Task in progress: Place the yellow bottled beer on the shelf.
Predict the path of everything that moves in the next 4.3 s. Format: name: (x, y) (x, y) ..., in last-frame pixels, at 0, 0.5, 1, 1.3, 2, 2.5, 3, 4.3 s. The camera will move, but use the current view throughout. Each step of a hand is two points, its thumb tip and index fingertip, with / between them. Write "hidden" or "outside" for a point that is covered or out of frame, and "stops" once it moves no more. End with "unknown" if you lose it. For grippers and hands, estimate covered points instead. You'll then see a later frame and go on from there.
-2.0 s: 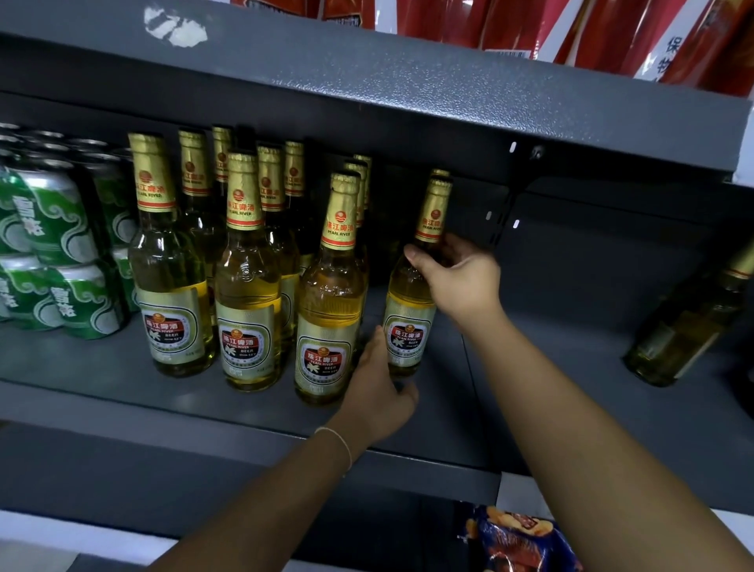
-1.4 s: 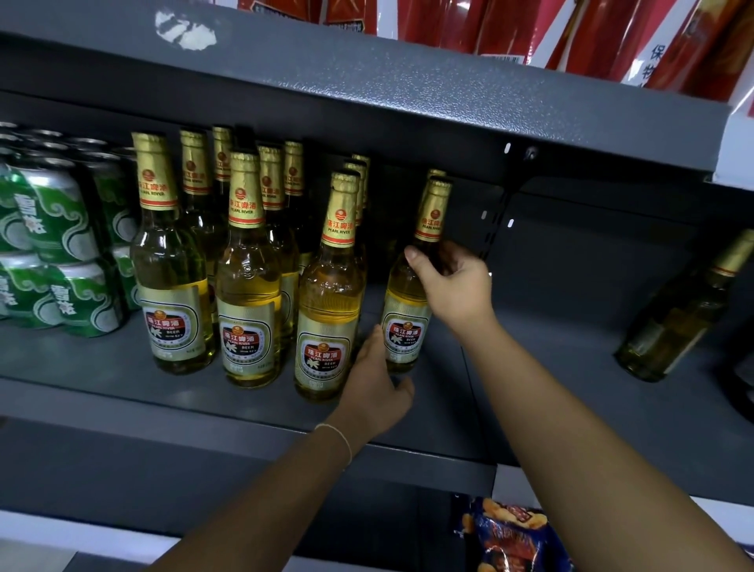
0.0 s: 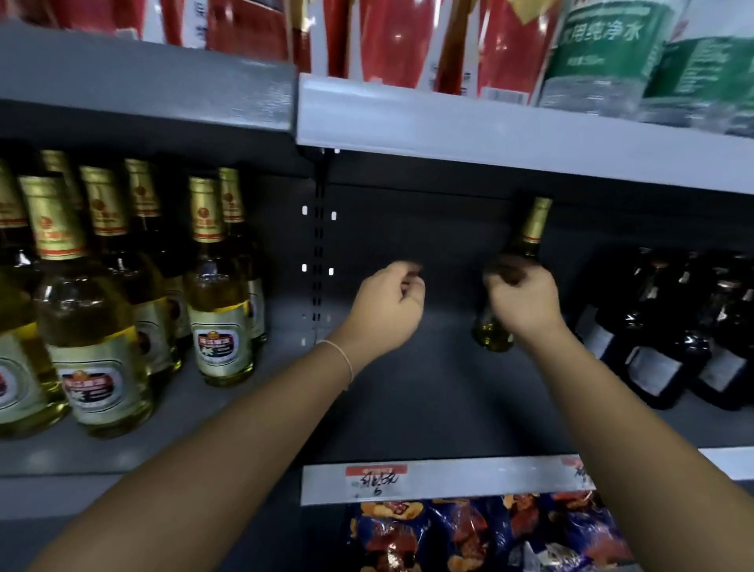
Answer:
yellow beer bottle with gold foil neck: (511, 281) (513, 282) (511, 283) (495, 289) (358, 305) (256, 327) (195, 321) (213, 315)
left hand: (416, 278)/(420, 264) (463, 271)/(460, 256) (452, 294)/(444, 278) (452, 308)/(443, 285) (388, 349)/(349, 313) (277, 379)/(250, 333) (224, 376)/(194, 330) (207, 412)/(188, 370)
right hand: (487, 271)/(489, 265) (517, 254)/(522, 247) (502, 246)/(510, 241) (486, 247)/(496, 251) (323, 243)/(350, 261) (205, 325)/(233, 272) (136, 336)/(172, 276) (207, 399)/(221, 358)

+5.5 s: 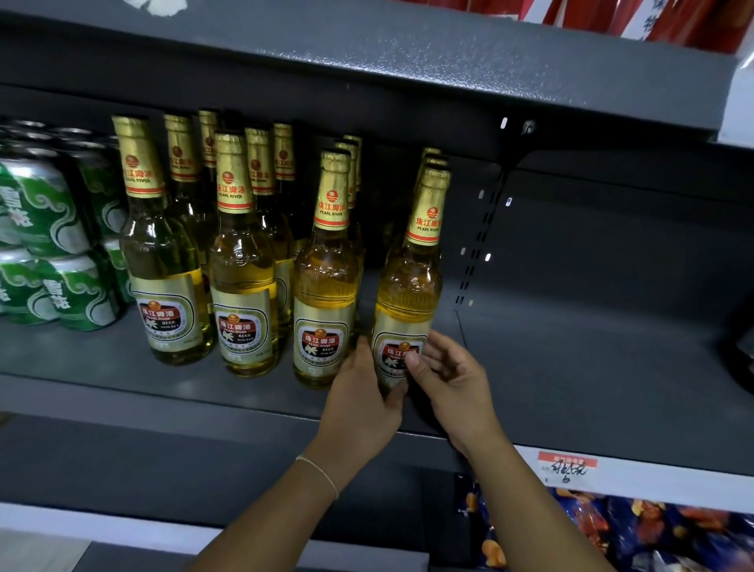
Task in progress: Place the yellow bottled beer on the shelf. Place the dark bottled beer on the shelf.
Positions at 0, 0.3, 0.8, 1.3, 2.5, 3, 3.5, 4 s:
dark beer bottle with red cap: hidden hidden outside outside outside outside (598, 318) (527, 290)
left hand: (407, 382)/(374, 336) (414, 370)/(405, 373) (562, 351)/(560, 315) outside/(752, 330) outside (735, 387)/(717, 337) (583, 343)/(567, 292) (525, 336)/(482, 288)
right hand: (409, 363)/(417, 330) (451, 338)/(440, 337) (587, 338)/(573, 339) outside outside outside (603, 291)/(613, 288) (525, 271)/(532, 272)

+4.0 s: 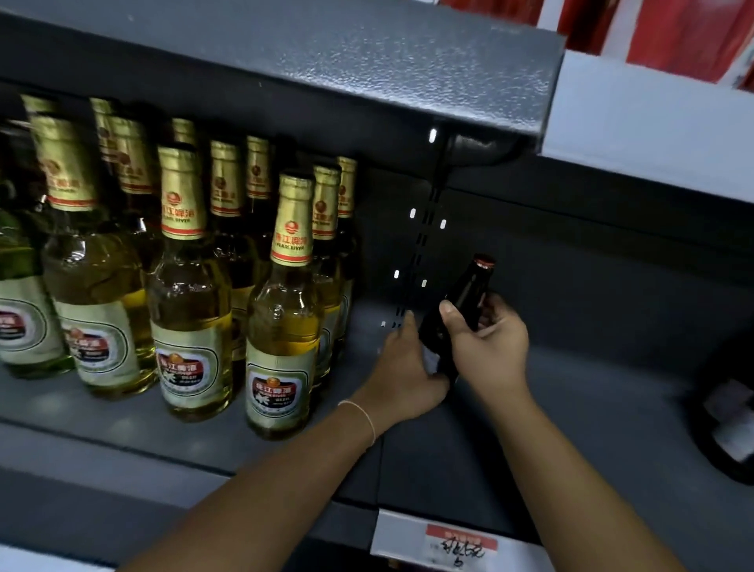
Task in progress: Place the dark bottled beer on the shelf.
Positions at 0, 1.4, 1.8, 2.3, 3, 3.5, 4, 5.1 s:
dark beer bottle with red cap: (454, 324) (448, 314) (449, 312) (449, 311) (446, 302) stops
dark beer bottle with orange-red cap: outside outside outside outside outside outside outside (672, 391)
left hand: (443, 377)/(408, 317) (447, 361)/(431, 337) (451, 359)/(428, 333) (445, 362)/(424, 338) (485, 336)/(491, 322) (692, 359)/(680, 335) outside (714, 442)/(676, 391)
right hand: (445, 303)/(455, 305) (431, 292)/(458, 288) (435, 290)/(456, 290) (434, 288)/(454, 288) (543, 312)/(540, 313) outside outside (687, 345)/(713, 367)

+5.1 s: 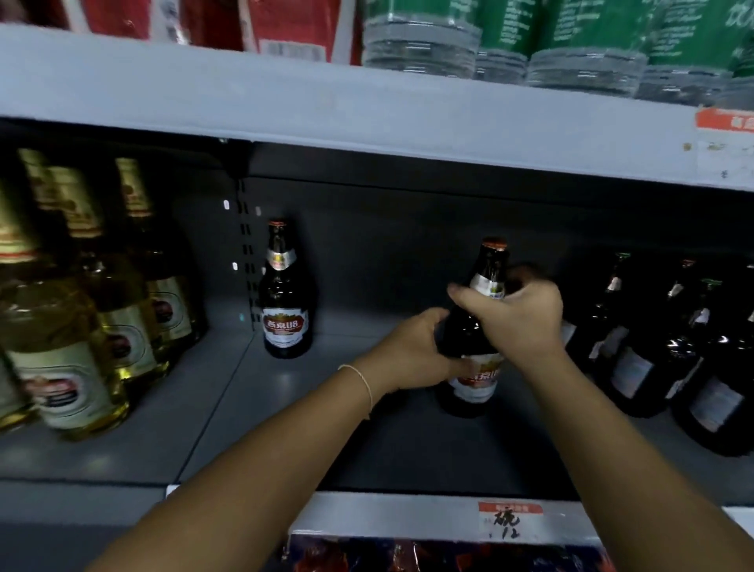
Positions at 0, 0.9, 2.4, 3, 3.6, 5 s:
dark beer bottle with orange-red cap: (476, 333) (252, 328) (265, 327) (261, 319) stops
dark beer bottle with green cap: (664, 349) (664, 349) (664, 349) (664, 349) (664, 349) (554, 352)
left hand: (479, 369)/(463, 330) (263, 365)/(258, 327) (267, 383)/(252, 369) (368, 332)/(376, 289) (568, 329)/(575, 291) (589, 394)/(547, 342)
right hand: (451, 286)/(482, 302) (247, 299)/(255, 286) (259, 300)/(285, 280) (406, 284)/(395, 295) (652, 299)/(656, 298) (546, 310)/(564, 300)

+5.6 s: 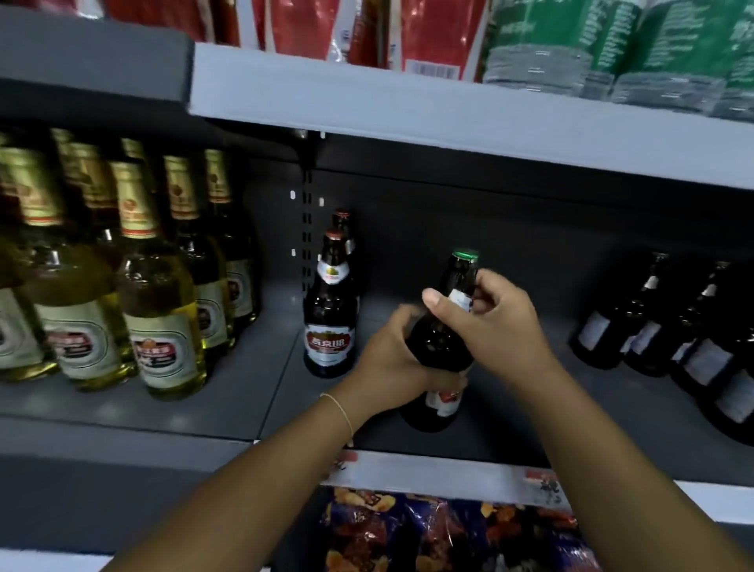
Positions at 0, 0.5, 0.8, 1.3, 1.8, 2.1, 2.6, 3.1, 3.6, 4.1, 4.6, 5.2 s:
dark beer bottle with green cap: (443, 342) (337, 352) (311, 347) (316, 343) stops
dark beer bottle with blue cap: outside outside outside outside outside outside outside outside outside outside outside (701, 361)
left hand: (467, 382)/(437, 321) (345, 393)/(354, 334) (323, 386)/(322, 337) (316, 412)/(317, 366) (319, 413)/(319, 369) (318, 413)/(320, 366) (317, 414)/(320, 372) (314, 383)/(338, 382) (519, 335)/(540, 308) (701, 366)/(708, 341) (751, 388)/(748, 361) (747, 406)/(721, 370)
right hand: (425, 295)/(448, 297) (324, 319)/(333, 298) (292, 319)/(304, 293) (303, 331)/(310, 307) (312, 343)/(328, 310) (310, 342)/(327, 308) (306, 340)/(325, 309) (383, 324)/(379, 317) (568, 327)/(563, 317) outside outside (696, 320)/(726, 311)

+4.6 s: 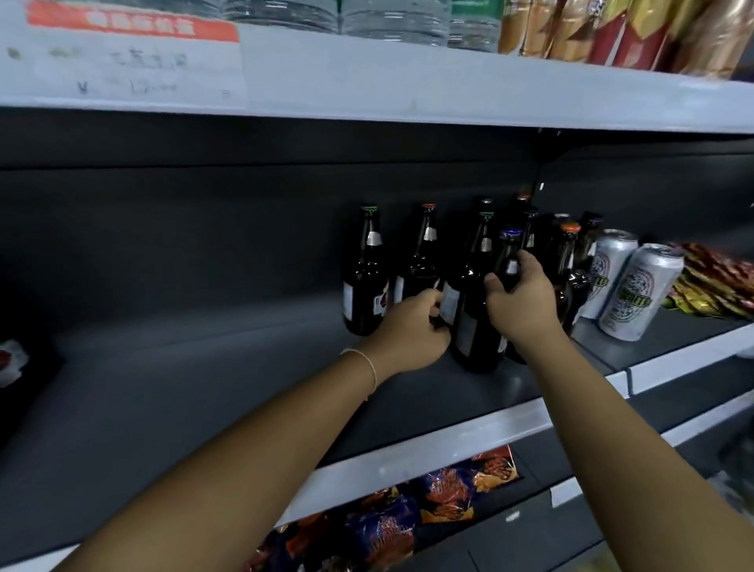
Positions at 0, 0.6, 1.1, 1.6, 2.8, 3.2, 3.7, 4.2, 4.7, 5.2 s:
dark beer bottle with blue cap: (489, 307) (392, 315) (194, 333) (82, 337) (79, 315) (82, 314) (56, 316) (45, 318) (42, 317) (41, 314)
left hand: (448, 327)/(450, 299) (420, 354)/(407, 320) (232, 366)/(215, 336) (118, 372)/(102, 339) (98, 391)/(97, 343) (101, 391)/(85, 349) (90, 393)/(48, 350) (70, 394)/(45, 351) (72, 397)/(52, 353) (159, 355)/(165, 322)
right hand: (488, 276)/(521, 253) (366, 276)/(400, 258) (165, 296)/(195, 279) (46, 317)/(62, 306) (38, 295)/(99, 271) (38, 292)/(106, 266) (20, 291)/(76, 276) (14, 294)/(81, 269) (28, 290)/(85, 270) (203, 242)/(218, 251)

